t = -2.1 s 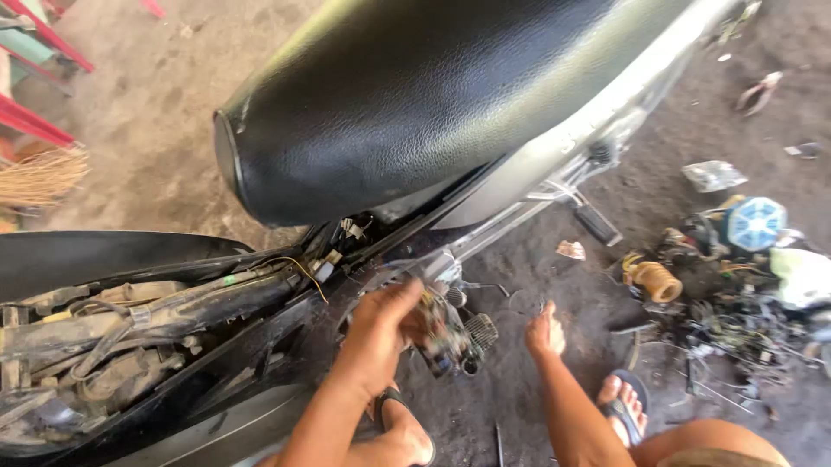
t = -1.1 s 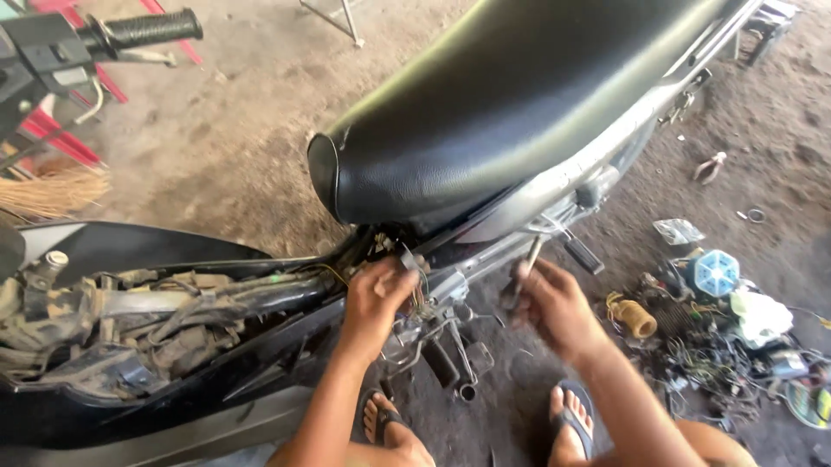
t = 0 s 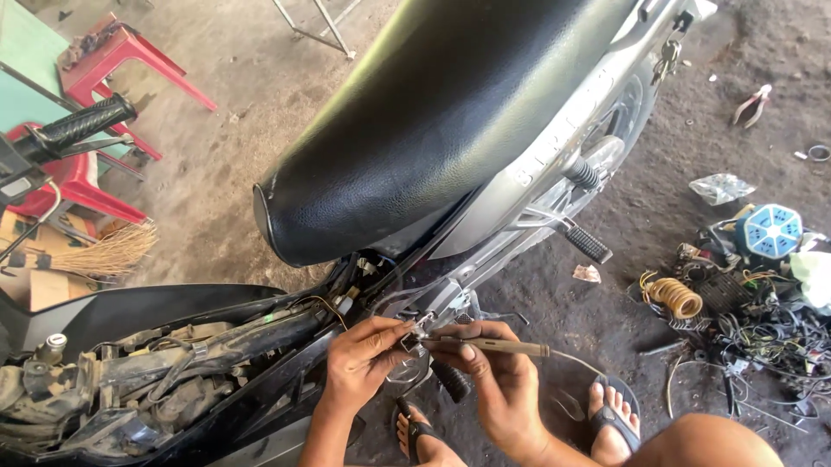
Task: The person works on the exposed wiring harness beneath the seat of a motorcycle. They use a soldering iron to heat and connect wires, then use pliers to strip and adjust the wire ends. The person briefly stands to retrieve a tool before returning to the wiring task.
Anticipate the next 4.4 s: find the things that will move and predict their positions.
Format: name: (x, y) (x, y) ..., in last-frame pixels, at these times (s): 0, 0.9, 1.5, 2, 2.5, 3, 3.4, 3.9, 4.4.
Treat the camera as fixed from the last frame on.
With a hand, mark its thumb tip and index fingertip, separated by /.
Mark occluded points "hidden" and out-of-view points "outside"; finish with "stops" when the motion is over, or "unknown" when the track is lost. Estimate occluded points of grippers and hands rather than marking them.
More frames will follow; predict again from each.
pen-shaped soldering iron with thin cord: (500, 346) (496, 346) (490, 350) (484, 339) (481, 350) (489, 322) (495, 322) (495, 348) (485, 330)
wiring harness with black connector: (413, 340) (421, 346) (422, 347) (425, 350) (427, 354) (436, 352) (437, 350) (436, 358) (435, 363)
left hand: (409, 347)/(408, 317) (404, 346)/(416, 323) (408, 352)/(418, 324) (411, 356)/(422, 331) (410, 358)/(424, 335) (421, 365)/(432, 336) (442, 374)/(436, 336) (432, 371)/(433, 342) (432, 373)/(438, 343)
right hand: (466, 351)/(465, 332) (468, 351)/(465, 331) (455, 349)/(453, 334) (456, 348)/(448, 335) (452, 354)/(448, 341) (457, 337)/(454, 328) (464, 333)/(464, 324) (458, 354)/(462, 336) (456, 355)/(454, 343)

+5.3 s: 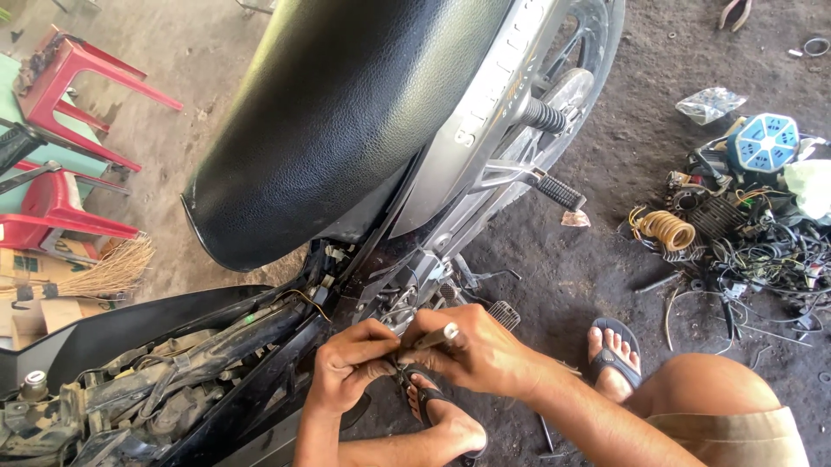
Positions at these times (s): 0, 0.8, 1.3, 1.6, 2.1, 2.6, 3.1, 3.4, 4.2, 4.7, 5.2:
pen-shaped soldering iron with thin cord: (432, 339) (432, 341) (432, 338) (470, 277) (451, 311) (452, 330) (476, 284) (464, 297) (446, 352) (466, 361) (471, 344)
wiring harness with black connector: (400, 359) (398, 363) (396, 355) (391, 327) (396, 328) (397, 329) (404, 316) (403, 323) (395, 323) (391, 334) (388, 328)
left hand: (398, 373)/(400, 347) (395, 377)/(403, 353) (401, 368)/(404, 344) (392, 335)/(359, 309) (392, 340)/(375, 332) (390, 331)/(383, 323) (372, 322)/(376, 317) (389, 333)/(386, 316) (389, 329)/(386, 320) (380, 341)/(380, 317) (375, 338)/(364, 319)
right hand: (410, 365)/(412, 349) (413, 363)/(409, 349) (408, 357)/(409, 341) (434, 291)/(434, 291) (413, 313)/(401, 306) (408, 321)/(412, 300) (440, 274)/(427, 273) (427, 292)/(411, 288) (402, 342)/(404, 312) (416, 336)/(410, 309) (427, 348)/(428, 330)

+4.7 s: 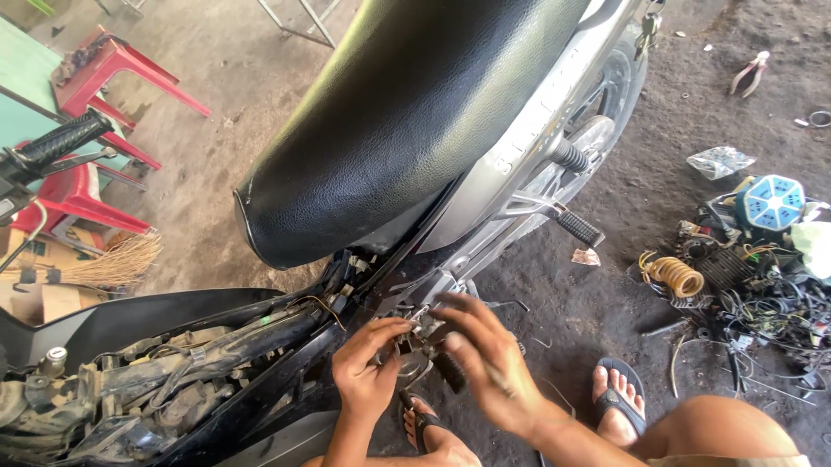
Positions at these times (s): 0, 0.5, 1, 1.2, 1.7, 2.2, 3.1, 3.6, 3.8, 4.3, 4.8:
pen-shaped soldering iron with thin cord: (491, 371) (496, 355) (477, 377) (477, 382) stops
left hand: (402, 347)/(405, 323) (397, 344)/(389, 323) (394, 339)/(386, 322) (395, 338)/(388, 325) (401, 338)/(392, 325) (392, 345)/(390, 329) (396, 341)/(391, 329) (400, 337)/(392, 328) (405, 335)/(395, 328) (403, 336)/(398, 326) (407, 331)/(403, 322)
right hand: (443, 343)/(438, 316) (453, 355)/(454, 339) (434, 368)/(454, 365) (435, 367)/(457, 369) (430, 369)/(452, 373) (428, 370)/(454, 370) (430, 367)/(453, 368) (432, 366)/(455, 367) (431, 365)/(456, 365) (430, 371)/(440, 358) (437, 362)/(454, 356)

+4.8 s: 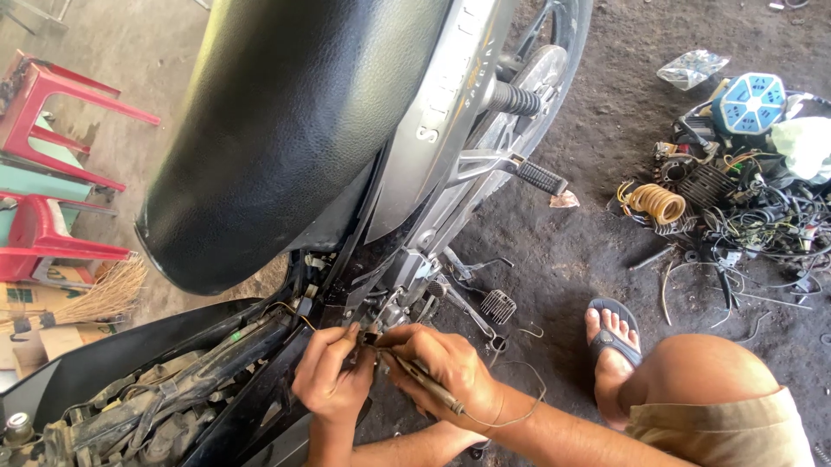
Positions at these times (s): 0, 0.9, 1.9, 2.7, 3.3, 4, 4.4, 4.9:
pen-shaped soldering iron with thin cord: (427, 383) (431, 336) (429, 335) (450, 283) (442, 296) (435, 310) (453, 313) (436, 349)
wiring harness with black connector: (371, 332) (367, 342) (372, 341) (385, 317) (385, 336) (389, 344) (372, 336) (357, 347)
left hand: (362, 335)/(353, 328) (374, 347)/(361, 330) (361, 346)/(349, 340) (376, 340)/(374, 336) (381, 335)/(374, 325) (394, 340)/(378, 325) (356, 345)/(349, 331) (341, 348)/(331, 331)
right hand: (389, 368)/(404, 359) (390, 346)/(387, 331) (386, 330)/(392, 319) (407, 279)/(400, 280) (401, 293)/(392, 304) (380, 323)/(394, 326) (401, 310)/(406, 321) (387, 362)/(396, 347)

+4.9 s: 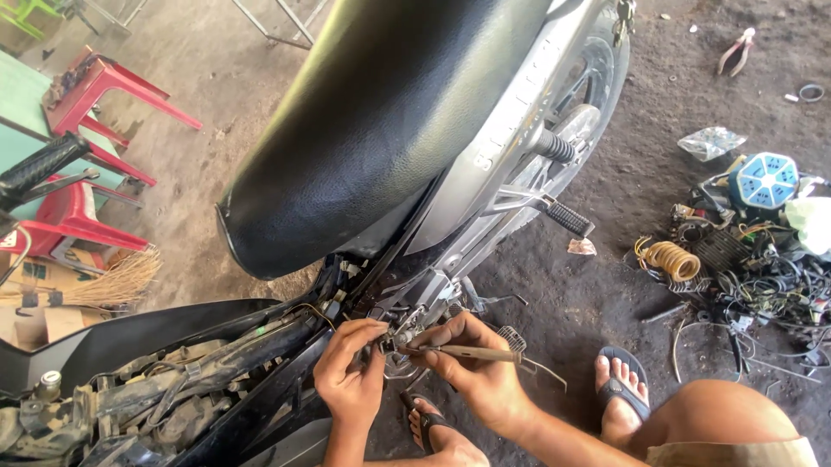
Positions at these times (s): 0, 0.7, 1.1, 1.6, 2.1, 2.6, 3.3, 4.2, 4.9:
pen-shaped soldering iron with thin cord: (474, 352) (481, 352) (467, 373) (459, 403) (455, 409) (462, 405) (471, 384) stops
left hand: (382, 341)/(379, 322) (380, 341)/(383, 325) (380, 342)/(380, 330) (377, 340)/(379, 333) (378, 338)/(379, 336) stops
right hand: (427, 358)/(435, 346) (438, 349)/(443, 343) (426, 364)/(432, 358) (418, 378)/(427, 363) (417, 387)/(421, 363) (420, 386)/(420, 367) (418, 371)/(427, 365) stops

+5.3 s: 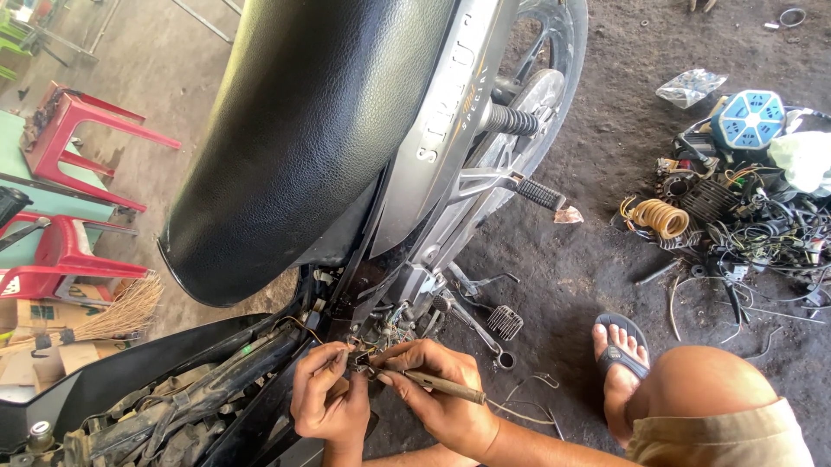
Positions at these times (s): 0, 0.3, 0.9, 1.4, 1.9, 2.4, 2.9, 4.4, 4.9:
pen-shaped soldering iron with thin cord: (441, 384) (438, 395) (433, 398) (457, 325) (446, 337) (443, 334) (445, 322) (439, 364) (453, 375)
wiring harness with black connector: (370, 353) (370, 354) (370, 346) (383, 363) (381, 356) (392, 358) (398, 348) (389, 349) (375, 352)
left hand: (351, 357)/(343, 351) (354, 354)/(344, 349) (365, 353)/(351, 347) (359, 345)/(348, 329) (380, 356)/(360, 333) (384, 357)/(375, 351) (391, 357)/(386, 353) (385, 346)/(377, 333) (380, 355)/(362, 347)
right hand: (387, 377)/(394, 372) (387, 379)/(394, 372) (393, 381)/(390, 366) (403, 335)/(410, 337) (396, 336)/(393, 322) (394, 337)/(396, 325) (403, 325)/(396, 323) (385, 348)/(390, 321) (393, 344)/(378, 332)

